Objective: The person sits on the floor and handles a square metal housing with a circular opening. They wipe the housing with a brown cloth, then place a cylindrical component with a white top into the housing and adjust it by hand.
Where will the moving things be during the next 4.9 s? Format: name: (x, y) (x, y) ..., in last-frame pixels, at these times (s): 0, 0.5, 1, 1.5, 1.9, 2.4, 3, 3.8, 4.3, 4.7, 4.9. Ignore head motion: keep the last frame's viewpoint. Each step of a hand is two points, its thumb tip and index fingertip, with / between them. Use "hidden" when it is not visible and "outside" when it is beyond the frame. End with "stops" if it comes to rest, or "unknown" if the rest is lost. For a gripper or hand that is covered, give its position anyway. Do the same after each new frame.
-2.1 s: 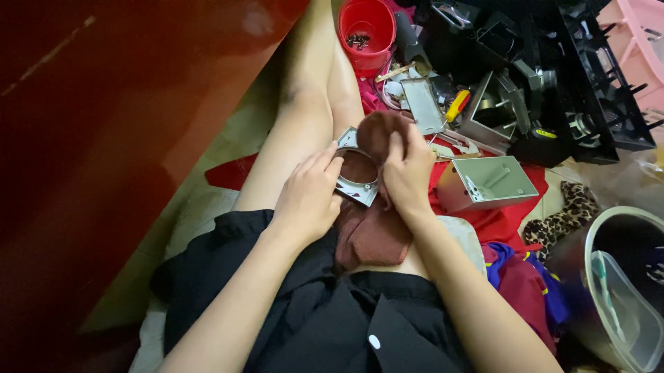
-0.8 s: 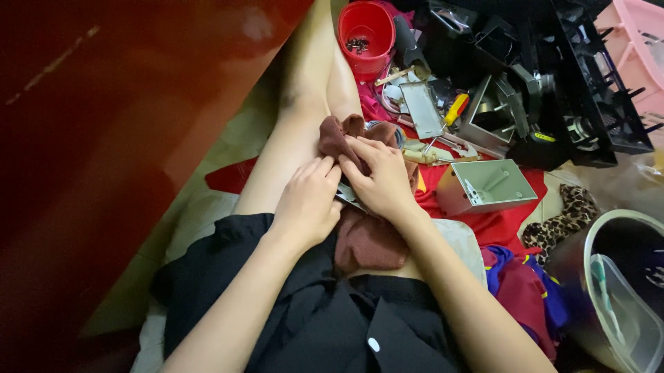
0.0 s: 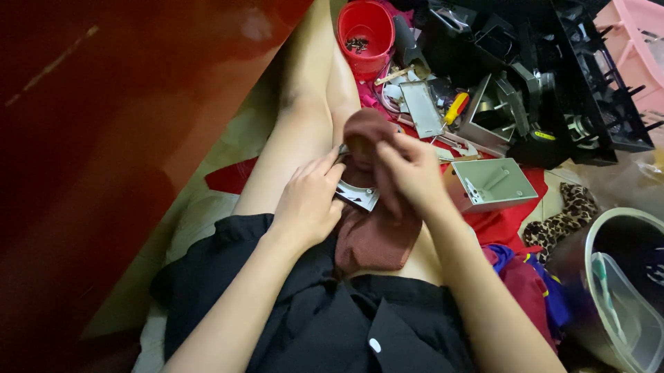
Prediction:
gray metal housing plate with circular opening: (355, 186) (362, 164) (361, 164) (363, 162) (365, 160) (364, 162) (364, 162) (389, 164) (368, 164) (358, 164) (357, 165)
brown cloth: (382, 202) (411, 212) (397, 222) (402, 213) (400, 209) (421, 235) (408, 231) (363, 219) stops
left hand: (332, 199)/(342, 166) (333, 196)/(340, 166) (328, 191)/(343, 170) (329, 191)/(344, 170) (331, 190)/(346, 170) (332, 193)/(343, 172) (335, 189)/(343, 167) (363, 186)/(367, 172) (345, 191)/(347, 177) (335, 196)/(338, 182) (338, 201)/(339, 186)
right hand: (387, 150)/(383, 147) (513, 199)/(514, 192) (393, 182)/(390, 166) (450, 222)/(446, 214) (434, 189)/(420, 182) (504, 240)/(510, 250) (466, 318)/(459, 303) unknown

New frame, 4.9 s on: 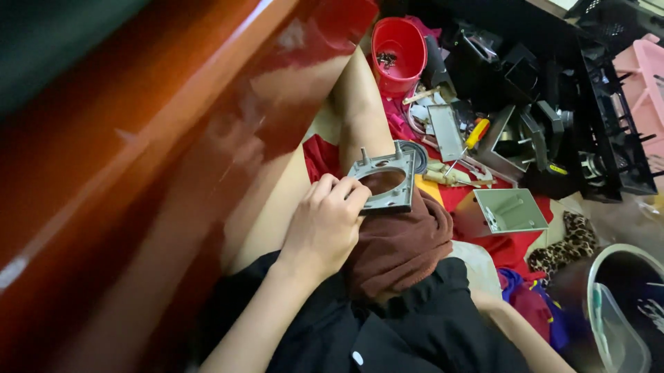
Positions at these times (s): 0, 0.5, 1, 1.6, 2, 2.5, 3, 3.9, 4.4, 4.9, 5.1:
gray metal housing plate with circular opening: (382, 182) (382, 199) (362, 163) (369, 184) (369, 179) (375, 208) (380, 213) (397, 191) (408, 191) (413, 193) (421, 186)
brown cloth: (399, 247) (399, 247) (399, 247) (404, 253) (444, 241) (439, 264) (439, 264) (439, 264) (438, 261) (445, 256) (427, 247)
left hand: (360, 216)/(363, 201) (354, 241)/(370, 219) (333, 201)/(341, 184) (345, 209)/(350, 204) (335, 212)/(351, 195) (341, 219)/(361, 206) (330, 218)/(357, 189) (351, 199)/(351, 177) (380, 227)/(361, 212) (379, 220)/(364, 215) (398, 210)/(378, 188)
right hand: (447, 255)/(449, 257) (430, 239)/(429, 238) (425, 241)/(423, 237) (444, 202)/(427, 184) (545, 224)/(525, 203) (444, 210)/(446, 232) (396, 208)/(401, 181) (405, 197)/(418, 176) (419, 185)/(435, 156) (419, 188)/(439, 172) (424, 185)/(442, 174)

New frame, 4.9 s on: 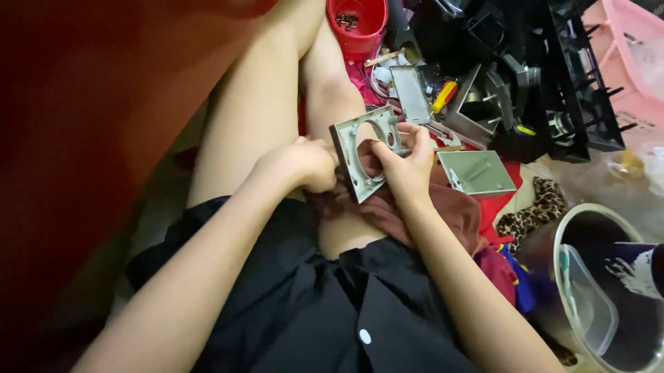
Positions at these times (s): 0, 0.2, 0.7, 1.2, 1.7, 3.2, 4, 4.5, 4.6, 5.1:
gray metal housing plate with circular opening: (369, 151) (378, 144) (382, 145) (392, 129) (406, 124) (384, 153) (399, 130) (406, 113) (410, 111) (405, 117)
brown cloth: (394, 209) (370, 196) (342, 179) (339, 178) (340, 168) (338, 159) (346, 160) (357, 172) (348, 193) (333, 211)
left hand: (331, 180)/(317, 178) (345, 163)/(326, 142) (294, 145)/(290, 123) (262, 73)/(245, 63) (287, 167)/(243, 140) (378, 250)/(360, 240) (331, 217)/(329, 184) (297, 92)/(296, 108) (280, 113)/(270, 136) (318, 157)/(313, 132)
right hand: (375, 144)/(396, 127) (380, 142)/(400, 130) (385, 140)/(403, 128) (402, 127)/(409, 114) (408, 123)/(405, 120) (381, 146)/(396, 134) (388, 123)/(396, 122) (405, 126)/(402, 125) (407, 127)/(401, 128) (389, 134)/(395, 141)

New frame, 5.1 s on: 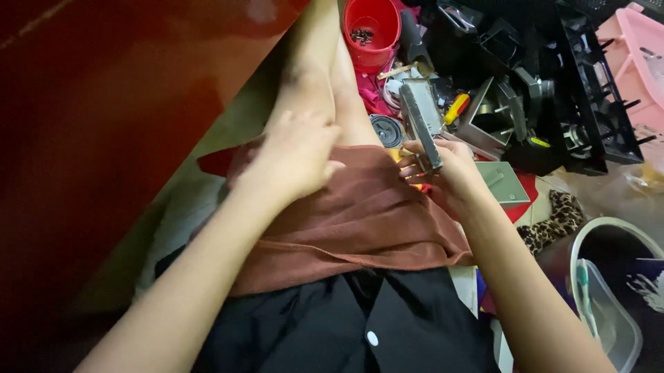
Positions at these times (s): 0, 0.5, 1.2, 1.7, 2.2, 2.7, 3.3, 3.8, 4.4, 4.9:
gray metal housing plate with circular opening: (420, 127) (377, 181) (367, 193) (348, 160) (338, 158) (340, 146) (352, 154) (340, 153) (340, 151) (349, 166)
brown cloth: (348, 218) (334, 201) (317, 216) stops
cylindrical speaker driver with white top: (385, 131) (385, 131) (396, 132) (422, 94) (358, 160) (352, 163) (364, 164) (354, 167) (356, 166) (373, 165)
left hand: (334, 164)/(330, 140) (315, 89)/(318, 90) (352, 165)/(341, 169) (320, 138)/(323, 141) (325, 125)/(332, 140) (332, 139)/(335, 142) (342, 145)/(337, 151) (316, 139)/(330, 153) (316, 143)/(322, 144) (319, 151)/(332, 154)
right hand: (405, 144)/(409, 151) (381, 170)/(401, 171) (409, 139)/(411, 149) (438, 99)/(435, 119) (348, 182)/(364, 200) (335, 189)/(356, 215) (359, 180)/(380, 154) (338, 176)/(365, 153) (338, 181)/(366, 149) (359, 181)/(395, 151)

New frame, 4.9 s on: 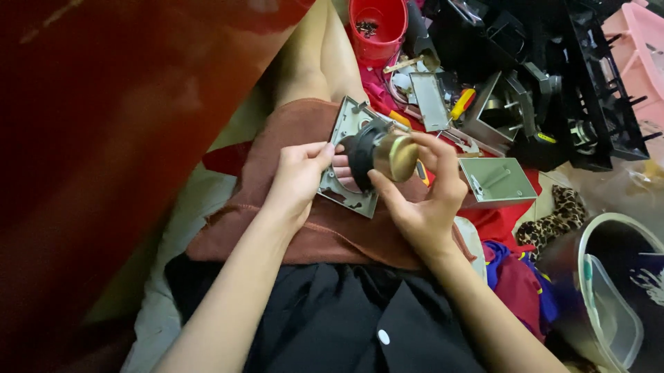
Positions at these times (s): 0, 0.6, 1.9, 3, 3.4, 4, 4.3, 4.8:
gray metal housing plate with circular opening: (355, 157) (348, 160) (344, 163) (343, 184) (340, 181) (337, 161) (348, 162) (350, 164)
cylindrical speaker driver with white top: (386, 155) (357, 157) (368, 159) (359, 169) (368, 156) (382, 151) (377, 155) (383, 161)
left hand: (325, 143)/(337, 146) (320, 139)/(337, 145) (343, 176)/(330, 195) (360, 120)/(345, 116) (317, 105)/(304, 106) (321, 110)/(329, 105) (335, 127)/(336, 127) (349, 207)/(333, 126)
right hand: (367, 173)/(404, 142) (348, 174)/(368, 128) (340, 182)/(373, 134) (332, 193)/(363, 142) (354, 189)/(378, 143) (355, 172)/(390, 127) (357, 177)/(385, 135) (356, 170)/(397, 144)

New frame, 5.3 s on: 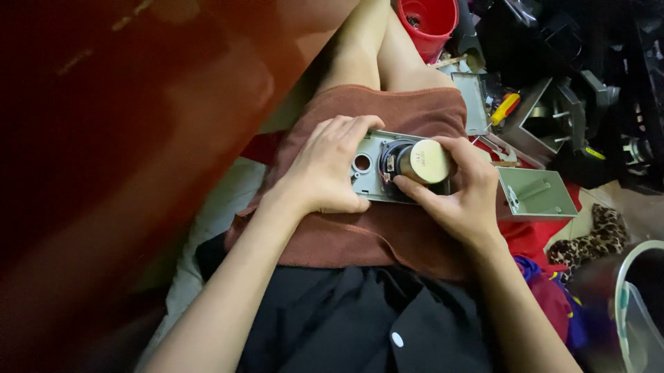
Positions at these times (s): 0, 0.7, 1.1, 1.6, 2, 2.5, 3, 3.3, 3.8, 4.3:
cylindrical speaker driver with white top: (420, 163) (418, 159) (416, 159) (416, 161) (415, 162) (408, 160) stops
left hand: (362, 202)/(380, 124) (365, 203)/(380, 126) (364, 204)/(379, 129) (361, 204)/(380, 129) (362, 205)/(379, 130) (385, 212)/(376, 122) (422, 179)/(409, 132) stops
right hand: (394, 178)/(424, 139) (387, 174)/(416, 140) (387, 175)/(415, 141) (389, 177)/(418, 142) (388, 179)/(418, 141) (406, 200)/(444, 140) (406, 204)/(434, 150) stops

